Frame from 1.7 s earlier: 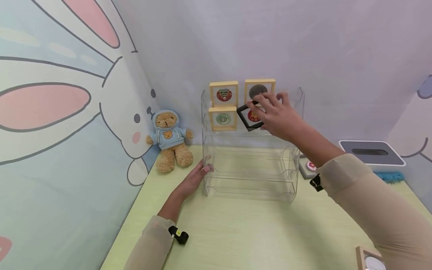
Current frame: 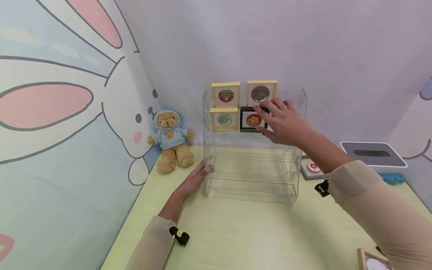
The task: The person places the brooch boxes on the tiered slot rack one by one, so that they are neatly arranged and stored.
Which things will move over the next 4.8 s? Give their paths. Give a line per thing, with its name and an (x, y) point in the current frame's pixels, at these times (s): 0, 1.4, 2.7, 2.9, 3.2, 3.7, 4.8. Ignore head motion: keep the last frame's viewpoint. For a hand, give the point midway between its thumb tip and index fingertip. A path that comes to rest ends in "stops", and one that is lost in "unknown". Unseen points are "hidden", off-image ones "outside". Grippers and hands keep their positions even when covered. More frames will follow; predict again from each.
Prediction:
small black brooch box: hidden (348, 179) (347, 179) (347, 179) (347, 179) (351, 177) (337, 152)
right hand: (257, 119) (346, 145) (353, 183) (352, 183) (352, 182) (355, 179) (347, 156)

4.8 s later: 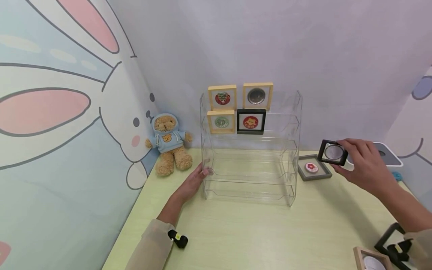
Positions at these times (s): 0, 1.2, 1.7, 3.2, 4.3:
small black brooch box: (333, 152) (308, 144) (296, 146) (238, 140) (219, 147)
right hand: (342, 156) (314, 146) (299, 151) (239, 143) (222, 146)

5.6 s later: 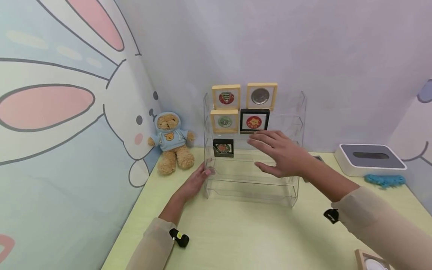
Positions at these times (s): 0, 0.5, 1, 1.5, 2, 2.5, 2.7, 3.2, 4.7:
small pale pink brooch box: (373, 263) (373, 263) (373, 263) (373, 263) (378, 264) (373, 262) (371, 259) (363, 249) (345, 161)
right hand: (253, 153) (310, 171) (358, 213) (363, 258) (359, 269) (359, 267) (358, 262) (359, 248) (355, 165)

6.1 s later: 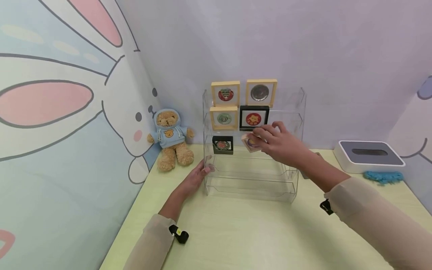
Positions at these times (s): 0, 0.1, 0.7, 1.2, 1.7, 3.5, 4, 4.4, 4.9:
right hand: (259, 143) (256, 144) (254, 145) (255, 147) (285, 152) unknown

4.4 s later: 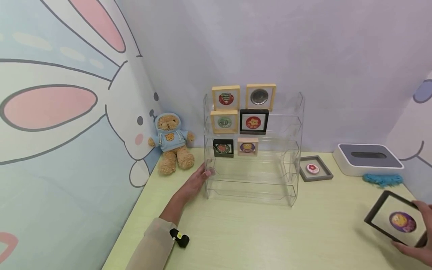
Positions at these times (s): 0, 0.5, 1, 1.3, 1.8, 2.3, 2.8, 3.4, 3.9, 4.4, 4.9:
large black box with purple brooch: hidden (372, 178) (329, 162) (298, 156) (253, 158) (231, 161) (224, 165) stops

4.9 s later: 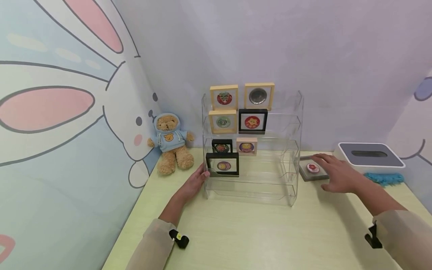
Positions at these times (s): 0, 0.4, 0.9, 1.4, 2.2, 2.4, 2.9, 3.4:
gray box with flower brooch: (313, 168) (312, 168) (313, 167) (314, 171) (331, 164) (332, 159) (292, 154) (262, 155)
right hand: (320, 173) (318, 166) (318, 167) (320, 171) (336, 167) (337, 162) (300, 156) (269, 158)

